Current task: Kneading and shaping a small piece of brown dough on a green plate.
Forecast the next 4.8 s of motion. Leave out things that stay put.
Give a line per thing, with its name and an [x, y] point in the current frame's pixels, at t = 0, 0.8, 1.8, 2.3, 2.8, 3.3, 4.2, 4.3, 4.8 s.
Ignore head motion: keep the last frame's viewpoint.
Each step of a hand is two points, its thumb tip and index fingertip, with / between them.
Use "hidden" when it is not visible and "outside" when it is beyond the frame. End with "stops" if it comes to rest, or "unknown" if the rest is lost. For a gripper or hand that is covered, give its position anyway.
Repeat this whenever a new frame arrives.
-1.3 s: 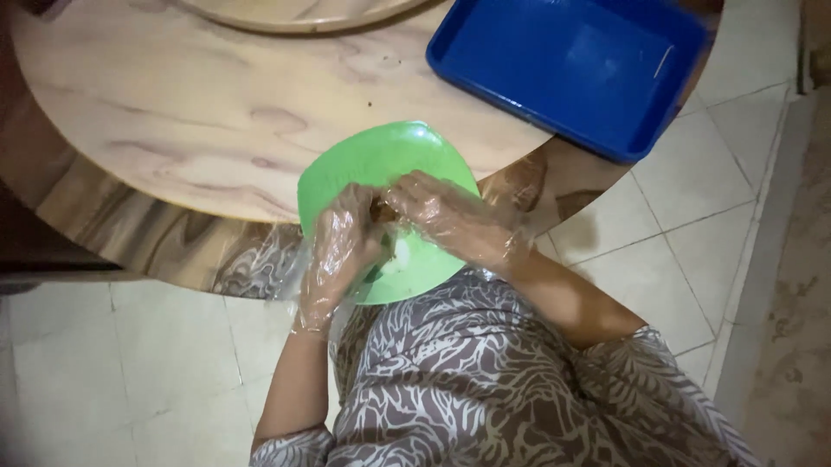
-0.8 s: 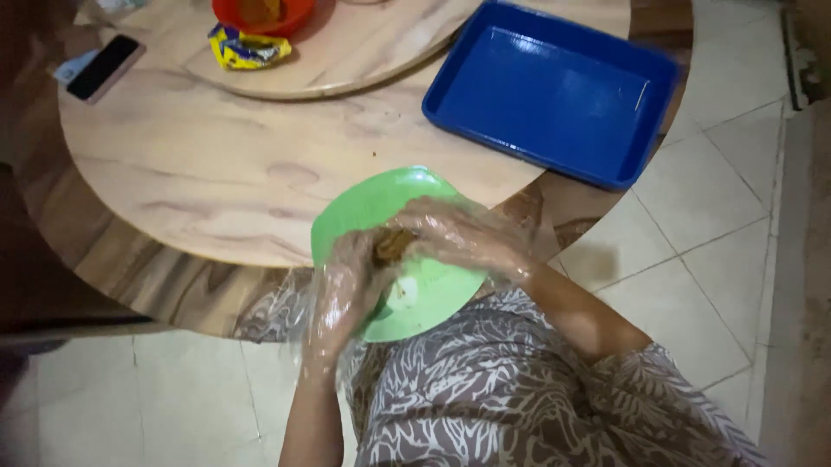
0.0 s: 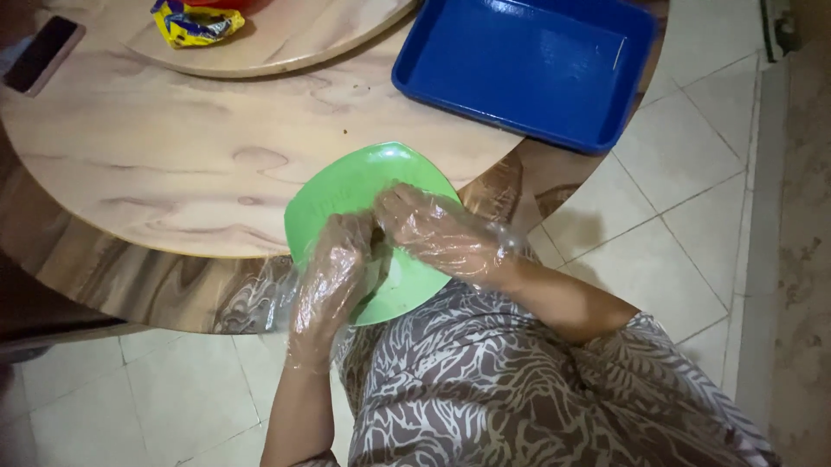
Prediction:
brown dough piece: [378, 233] [359, 225] [354, 229] [355, 228] [364, 223] [359, 227] [354, 221] [359, 216] [363, 216]
left hand: [383, 252]/[372, 231] [366, 244]/[348, 185] [361, 250]/[356, 219] [372, 264]/[350, 211] [371, 242]/[364, 212] [379, 248]/[356, 202] [371, 236]/[351, 199] [369, 235]/[352, 200] [370, 233]/[357, 211]
right hand: [390, 210]/[398, 205] [379, 222]/[363, 204] [388, 227]/[380, 219] [365, 231]/[366, 220] [375, 219]/[369, 218] [382, 239]/[361, 203] [390, 218]/[364, 181] [394, 236]/[366, 185] [383, 214]/[380, 210]

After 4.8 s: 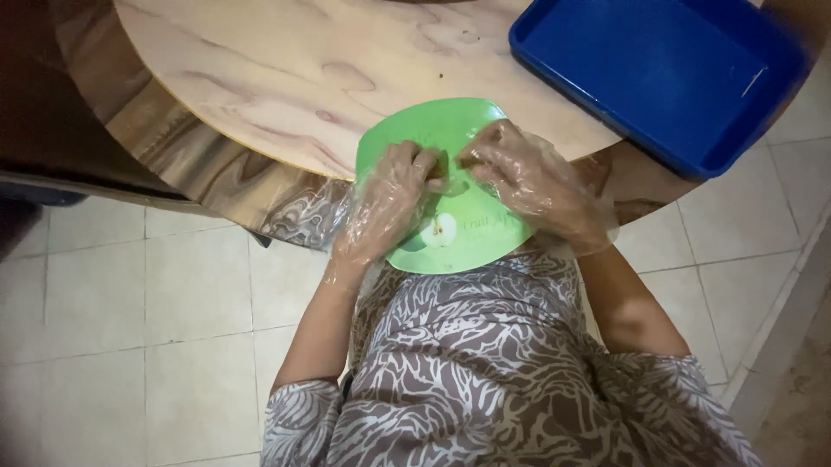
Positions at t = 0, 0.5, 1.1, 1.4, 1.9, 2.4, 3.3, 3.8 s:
brown dough piece: [438, 166] [413, 176] [418, 178] [421, 178] [425, 173] [404, 157] [427, 167] [439, 171]
brown dough piece: [470, 160] [470, 152] [489, 145] [482, 142] [471, 138] [497, 142] [486, 149] [511, 138]
left hand: [439, 186]/[434, 160] [407, 205]/[395, 159] [424, 198]/[422, 163] [424, 196]/[419, 162] [447, 189]/[422, 171] [432, 165]/[426, 148] [442, 159]/[423, 165] [462, 190]/[443, 173]
right hand: [471, 169]/[467, 164] [464, 158]/[454, 126] [431, 178]/[408, 177] [484, 161]/[480, 151] [528, 102]/[505, 107] [495, 111]/[477, 116] [512, 93]/[467, 139] [519, 93]/[498, 112]

